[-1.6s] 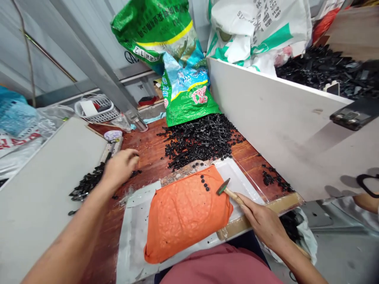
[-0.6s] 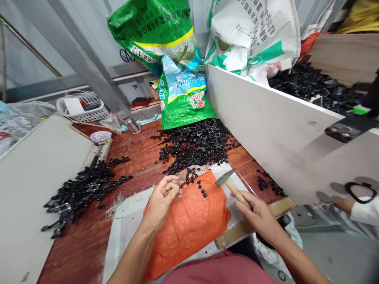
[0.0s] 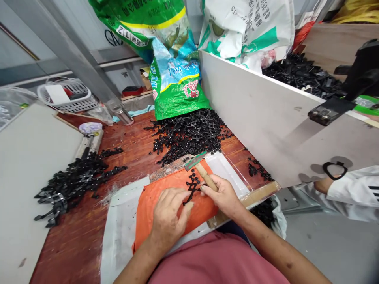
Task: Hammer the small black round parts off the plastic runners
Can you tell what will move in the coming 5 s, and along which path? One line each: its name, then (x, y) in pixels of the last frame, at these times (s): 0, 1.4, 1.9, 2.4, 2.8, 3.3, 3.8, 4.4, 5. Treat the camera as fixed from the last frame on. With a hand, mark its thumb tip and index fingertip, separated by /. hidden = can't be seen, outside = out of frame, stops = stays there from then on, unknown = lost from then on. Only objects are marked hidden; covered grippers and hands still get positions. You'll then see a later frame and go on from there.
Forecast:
small hammer with wooden handle: (205, 175) (216, 185) (217, 183) (215, 180) (206, 168) (207, 167) (204, 167) (213, 175) (214, 175)
black plastic runner with round parts: (192, 186) (184, 175) (188, 175) (188, 176) (188, 176) (188, 177) (189, 178) (184, 170) (189, 174)
left hand: (189, 202)/(191, 196) (184, 169)/(181, 180) (189, 169)/(184, 179) (190, 170)/(184, 179) (190, 169)/(186, 178) (190, 170)/(186, 179) (190, 171)/(186, 179) (183, 171)/(185, 172) (189, 175)/(188, 181)
right hand: (201, 187)/(203, 189) (220, 193)/(220, 195) (221, 192)/(221, 195) (221, 186)/(218, 188) (214, 176)/(209, 165) (213, 175)/(208, 164) (211, 176)/(205, 164) (220, 182)/(215, 173) (220, 183)/(216, 174)

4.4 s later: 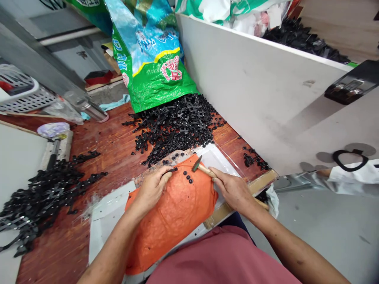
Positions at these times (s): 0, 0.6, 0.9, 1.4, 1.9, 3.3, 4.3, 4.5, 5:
small hammer with wooden handle: (207, 171) (207, 170) (207, 170) (199, 168) (197, 170) (195, 183) (199, 186) (201, 185) (214, 180)
black plastic runner with round parts: (172, 170) (180, 174) (180, 174) (181, 174) (181, 174) (192, 201) (194, 218) (195, 220) (185, 184)
left hand: (171, 173)/(173, 173) (179, 175)/(179, 181) (179, 175)/(180, 177) (180, 175)/(180, 176) (180, 176)/(180, 176) (184, 203)/(193, 190) (187, 208)/(192, 204) (188, 205)/(192, 205) (178, 175)/(180, 180)
right hand: (215, 179)/(209, 168) (215, 179)/(210, 169) (215, 179)/(210, 168) (209, 178)/(200, 165) (206, 178)/(198, 166) (194, 196)/(190, 193) (191, 200)/(195, 202) (191, 199)/(193, 199) (223, 188)/(217, 183)

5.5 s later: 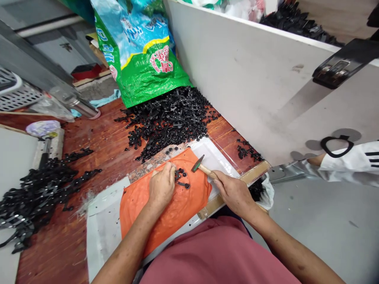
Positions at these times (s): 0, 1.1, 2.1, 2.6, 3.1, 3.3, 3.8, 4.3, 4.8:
small hammer with wooden handle: (207, 171) (193, 169) (204, 175) (205, 176) (204, 175) (204, 176) (204, 176) (201, 175) (196, 181)
black plastic runner with round parts: (180, 178) (179, 180) (180, 186) stops
left hand: (173, 168)/(175, 172) (173, 168)/(173, 171) (175, 177)/(179, 179) (175, 176)/(180, 178) (176, 177)/(181, 179) (174, 176)/(179, 178) (176, 177)/(180, 178) (176, 177)/(178, 180) (175, 177)/(178, 181)
right hand: (215, 180)/(210, 175) (205, 175)/(197, 163) (213, 183)/(207, 172) (213, 184)/(207, 173) (213, 183)/(206, 173) (212, 183)/(206, 174) (213, 183)/(206, 173) (212, 184)/(203, 169) (208, 188)/(200, 176)

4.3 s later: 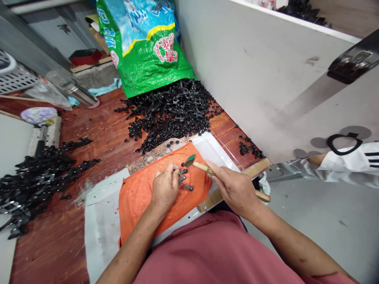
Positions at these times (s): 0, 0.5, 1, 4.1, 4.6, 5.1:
small hammer with wooden handle: (204, 168) (197, 175) (203, 175) (184, 190) stops
black plastic runner with round parts: (183, 181) (182, 181) (56, 154) hidden hidden hidden
handful of small black round parts: hidden hidden hidden (158, 175) (153, 190) (158, 185)
left hand: (177, 170)/(179, 173) (176, 170)/(178, 174) (64, 159)/(59, 153) (145, 173)/(152, 164) (134, 205)/(139, 201) (137, 212)/(142, 213)
right hand: (213, 177)/(204, 163) (209, 182)/(201, 170) (215, 180)/(207, 170) (155, 178)/(147, 170) (156, 181)/(147, 187) (161, 162)/(154, 155)

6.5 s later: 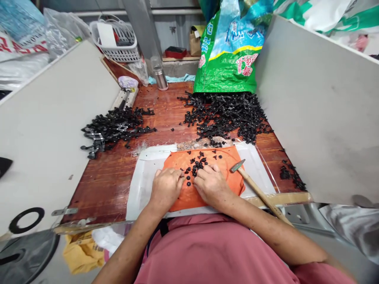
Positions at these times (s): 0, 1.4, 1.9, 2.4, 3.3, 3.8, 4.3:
handful of small black round parts: (197, 166) hidden hidden (190, 174) (191, 175) (196, 170) (199, 170)

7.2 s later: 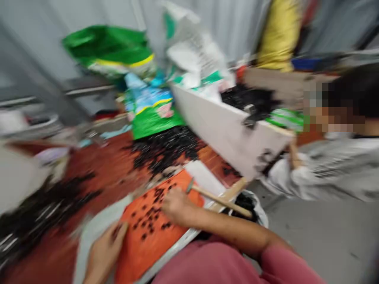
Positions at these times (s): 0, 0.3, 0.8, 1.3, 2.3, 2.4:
left hand: (136, 215)/(133, 210) (129, 225)/(132, 225) (133, 221)/(135, 228) (141, 217)/(143, 220) (140, 198)/(145, 194) (142, 197)/(147, 195)
right hand: (169, 211)/(167, 204) (167, 201)/(171, 205) (153, 212)/(157, 213) (150, 201)/(153, 204) (152, 188)/(152, 190) (150, 192)/(152, 194)

